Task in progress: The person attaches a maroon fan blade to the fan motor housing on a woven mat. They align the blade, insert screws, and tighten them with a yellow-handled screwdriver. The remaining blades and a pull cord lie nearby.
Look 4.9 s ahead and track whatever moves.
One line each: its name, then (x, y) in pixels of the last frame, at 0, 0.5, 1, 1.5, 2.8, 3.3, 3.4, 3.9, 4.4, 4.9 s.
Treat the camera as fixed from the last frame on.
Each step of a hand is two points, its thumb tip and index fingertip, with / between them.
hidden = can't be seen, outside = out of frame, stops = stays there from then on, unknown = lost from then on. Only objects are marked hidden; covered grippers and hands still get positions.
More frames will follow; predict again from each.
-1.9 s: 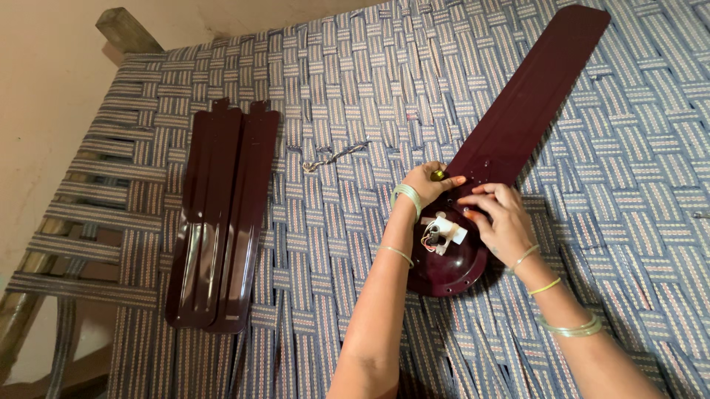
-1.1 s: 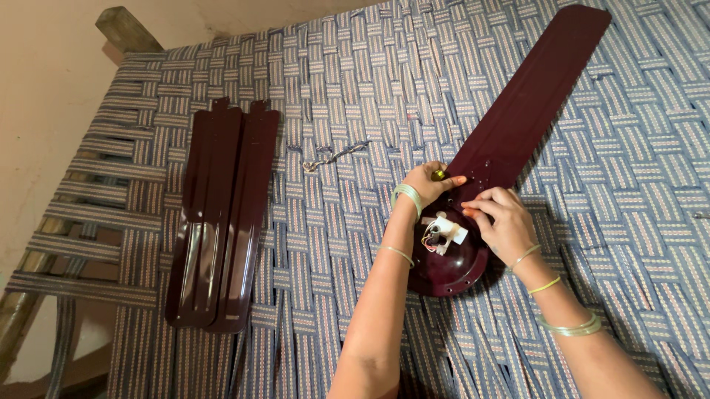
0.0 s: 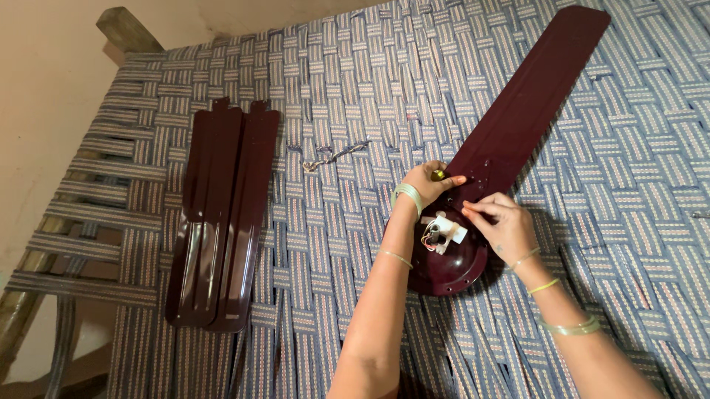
yellow-handled screwdriver: (438, 174) (438, 174) (435, 171) (410, 154) (435, 179) (441, 178) (442, 178) (447, 179) (464, 191) (472, 182)
left hand: (464, 182)/(441, 169) (464, 184)/(442, 169) (465, 180)/(438, 164) (425, 149)/(412, 147) (418, 161)/(423, 150) (426, 162)/(433, 151) (427, 163)/(434, 152) (435, 165)/(445, 153) (458, 179)/(456, 164) (467, 191)/(468, 179)
right hand: (465, 212)/(468, 204) (457, 209)/(471, 208) (458, 210)/(472, 209) (453, 211)/(471, 208) (493, 185)/(491, 181) (488, 187)/(487, 183) (489, 187)/(488, 183) (488, 186)/(486, 182) (467, 177)/(455, 160) (476, 174)/(474, 162)

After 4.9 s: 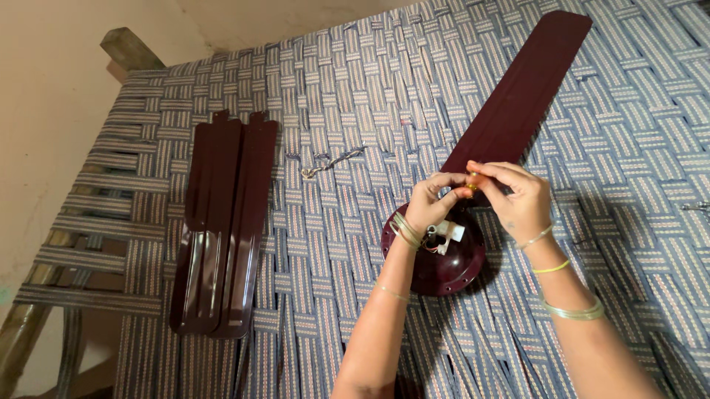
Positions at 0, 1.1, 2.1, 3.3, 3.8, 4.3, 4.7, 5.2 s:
yellow-handled screwdriver: (472, 185) (470, 191) (468, 196) (477, 183) (478, 189) (484, 191) (479, 205) (468, 212)
left hand: (467, 194)/(468, 183) (472, 202)/(467, 188) (470, 206)/(468, 189) (469, 199)/(474, 193) (466, 203)/(466, 190) (469, 204)/(473, 196) (414, 176)/(423, 171) (403, 217)/(403, 207)
right hand: (475, 177)/(473, 165) (474, 181)/(482, 179) (473, 188)/(476, 180) (474, 189)/(469, 173) (469, 184)/(486, 178) (476, 192)/(475, 178) (474, 211)/(472, 201) (474, 218)/(475, 215)

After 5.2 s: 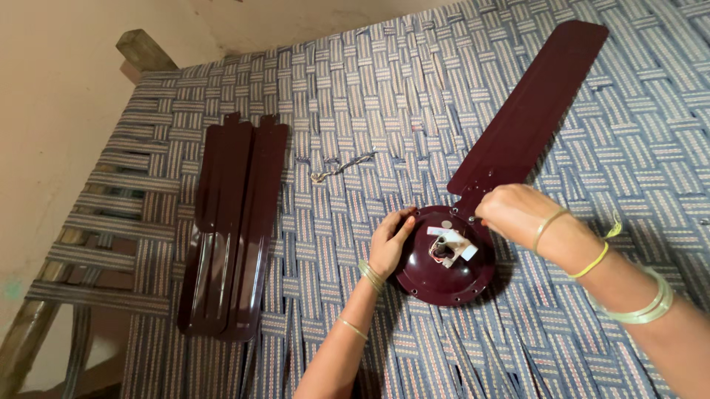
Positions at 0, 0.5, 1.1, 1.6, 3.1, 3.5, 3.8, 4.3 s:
right hand: (485, 222)/(487, 219) (488, 214)/(492, 214) (495, 219)/(494, 217) (487, 214)/(496, 211) (482, 216)/(486, 220) (483, 217)/(479, 215) (476, 211)/(483, 210) (496, 213)/(490, 217)

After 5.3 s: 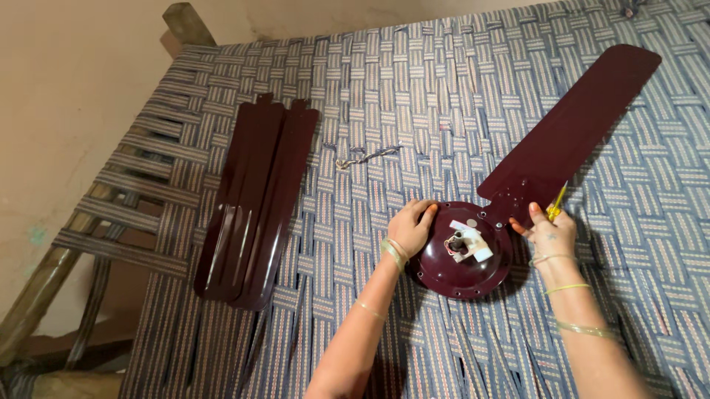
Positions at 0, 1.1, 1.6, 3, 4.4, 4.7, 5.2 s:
maroon fan blade: (568, 133) (618, 155) stops
round maroon fan motor housing: (460, 249) (445, 256) (444, 250) (460, 256) (467, 259) stops
yellow-handled screwdriver: (556, 205) (639, 258) outside (516, 228) (522, 229) (518, 223) (515, 225)
right hand: (534, 203)/(539, 215) (615, 254)/(611, 253) outside (499, 224)/(502, 217) (510, 222)/(509, 215) stops

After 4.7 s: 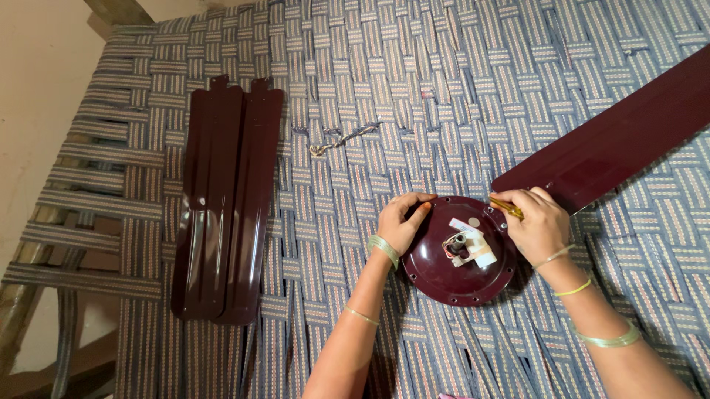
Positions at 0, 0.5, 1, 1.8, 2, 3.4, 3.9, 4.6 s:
yellow-handled screwdriver: (508, 207) (505, 209) (507, 221) (502, 220) stops
right hand: (500, 203)/(497, 198) (500, 206)/(498, 203) (511, 214)/(494, 210) (509, 215)/(495, 212) (508, 216)/(495, 215) stops

